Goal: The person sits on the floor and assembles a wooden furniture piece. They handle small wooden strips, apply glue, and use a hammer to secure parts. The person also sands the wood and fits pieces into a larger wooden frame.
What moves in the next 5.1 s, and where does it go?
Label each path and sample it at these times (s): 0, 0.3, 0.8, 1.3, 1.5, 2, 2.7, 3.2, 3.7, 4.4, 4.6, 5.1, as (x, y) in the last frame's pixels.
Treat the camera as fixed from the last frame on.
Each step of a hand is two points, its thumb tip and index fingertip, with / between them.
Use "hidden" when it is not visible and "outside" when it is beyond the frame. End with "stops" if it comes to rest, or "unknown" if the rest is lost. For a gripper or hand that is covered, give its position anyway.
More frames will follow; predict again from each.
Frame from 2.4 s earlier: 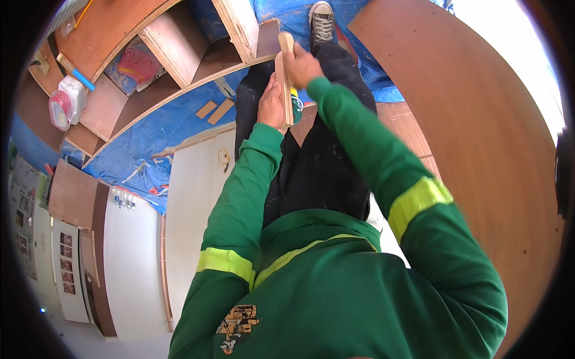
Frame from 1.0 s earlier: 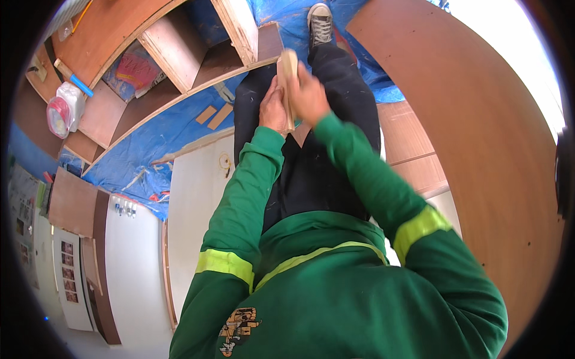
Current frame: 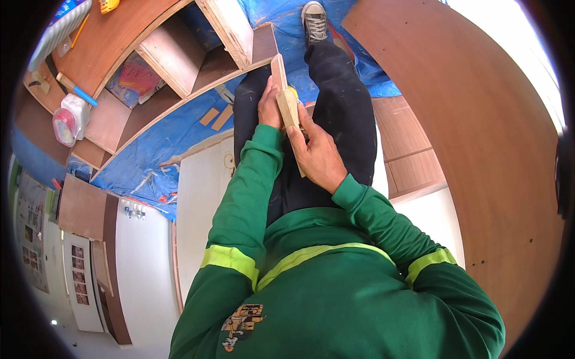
pale wooden hand plane: (293, 127) (283, 41) (285, 49) (287, 76) (283, 49) (286, 45) (287, 92) (291, 93) (289, 58) (294, 124) (291, 91) (291, 123)
right hand: (294, 118)/(300, 96) (282, 42)/(288, 42) (285, 51)/(290, 50) (288, 71)/(293, 62) (284, 51)/(289, 49) (286, 45)/(292, 41) (288, 85)/(293, 72) (291, 86)/(297, 73) (289, 58)/(294, 53) (293, 111)/(300, 90) (289, 83)/(296, 69) (292, 115)/(300, 94)

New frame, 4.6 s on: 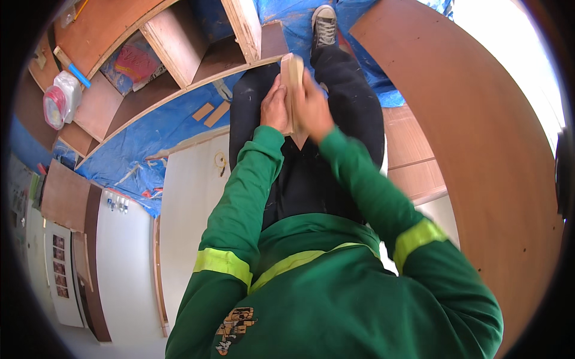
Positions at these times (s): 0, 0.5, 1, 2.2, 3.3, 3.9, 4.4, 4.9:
flat reddish wooden strip: (287, 93) (286, 90) (290, 90) (296, 82) (301, 88) (299, 90) stops
pale wooden hand plane: (297, 92) (297, 124) (319, 48) (312, 93) (303, 42) (299, 51) (298, 43) (301, 38)
left hand: (281, 86)/(282, 75) (281, 87)/(280, 76) (289, 81)/(285, 74) (286, 79)/(296, 81) (288, 84)/(297, 89) stops
right hand: (298, 83)/(304, 70) (299, 116)/(307, 95) (321, 40)/(327, 43) (313, 88)/(309, 81) (298, 45)/(305, 45) (297, 49)/(304, 46) (293, 43)/(302, 43) (296, 35)/(303, 38)

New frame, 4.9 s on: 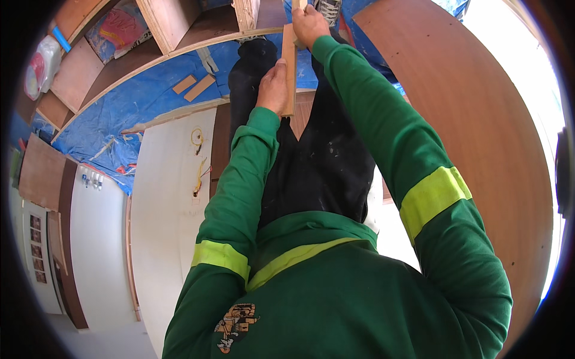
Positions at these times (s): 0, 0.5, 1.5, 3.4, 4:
pale wooden hand plane: (301, 14) (301, 24) (294, 44) (294, 104) (291, 94)
right hand: (296, 11)/(303, 15) (296, 29)/(303, 29) (290, 40)/(300, 36) (294, 85)/(303, 68) (290, 81)/(304, 61)

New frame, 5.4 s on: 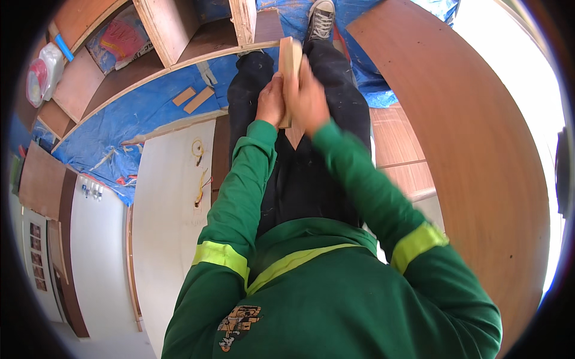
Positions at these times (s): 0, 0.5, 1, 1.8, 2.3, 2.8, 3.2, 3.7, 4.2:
flat reddish wooden strip: (284, 81) (284, 83) (287, 79) (298, 65) (291, 82) (283, 75) (284, 83) (281, 84) (283, 73)
pale wooden hand plane: (293, 79) (294, 60) (311, 20) (318, 67) (314, 80) (298, 89) (292, 36) (291, 29) (293, 105)
left hand: (276, 72)/(288, 80) (277, 72)/(285, 79) (279, 71)/(285, 80) (287, 67)/(291, 56) (283, 79)/(297, 81) (275, 74)/(292, 74) (273, 74)/(290, 86) (272, 75)/(287, 88) (276, 75)/(293, 78)
right hand: (292, 73)/(302, 58) (293, 56)/(306, 45) (307, 12)/(310, 15) (304, 78)/(304, 70) (314, 78)/(313, 77) (300, 90)/(307, 81) (289, 41)/(298, 43) (287, 33)/(298, 35) (293, 103)/(301, 106)

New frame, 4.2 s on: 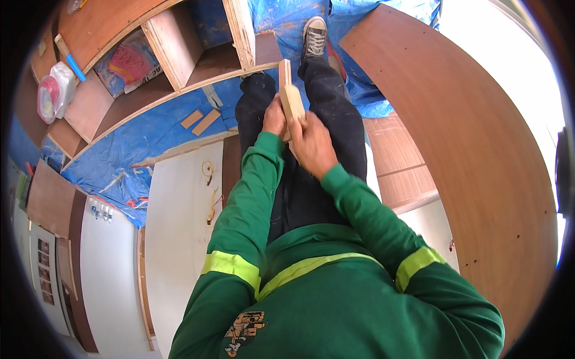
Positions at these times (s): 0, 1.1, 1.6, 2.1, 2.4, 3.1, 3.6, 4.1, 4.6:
pale wooden hand plane: (295, 120) (292, 126) (293, 114) (290, 114) (294, 55) (292, 117) (290, 114) (291, 122) (292, 122)
right hand: (294, 118)/(302, 121) (291, 112)/(298, 113) (290, 105)/(298, 106) (285, 102)/(295, 101) (289, 54)/(301, 60) (288, 103)/(299, 104) (286, 105)/(297, 105) (286, 107)/(296, 108) (289, 108)/(296, 111)

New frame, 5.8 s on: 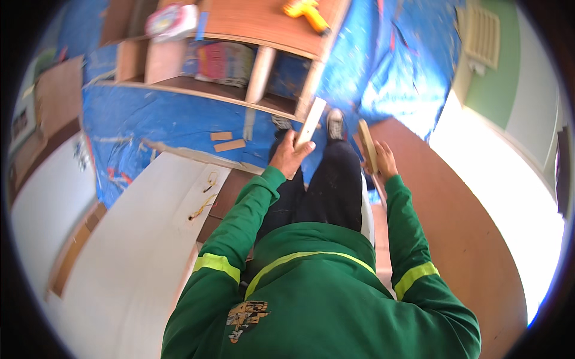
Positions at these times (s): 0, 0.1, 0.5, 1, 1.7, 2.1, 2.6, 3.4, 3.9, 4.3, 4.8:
flat reddish wooden strip: (308, 127) (291, 128) (251, 194) (267, 241) (241, 291) (239, 293) (267, 276) (215, 295) stops
pale wooden hand plane: (368, 146) (370, 142) (386, 125) (356, 138) (308, 209) (313, 214) (314, 211) (314, 211) (320, 207) stops
left hand: (313, 144)/(300, 139) (300, 144)/(289, 139) (269, 210)/(257, 203) (271, 249)/(277, 239) (251, 292)/(246, 295) (242, 297)/(235, 293) (269, 279)/(264, 274) (225, 295)/(218, 298) (222, 294)/(213, 297) (222, 294)/(214, 297) (208, 292)/(197, 293)
right hand: (375, 141)/(367, 143) (376, 136)/(369, 139) (387, 120)/(383, 126) (345, 139)/(353, 136) (303, 213)/(311, 210) (308, 218)/(315, 216) (309, 213)/(317, 212) (312, 211)/(318, 212) (317, 205)/(322, 206) stops

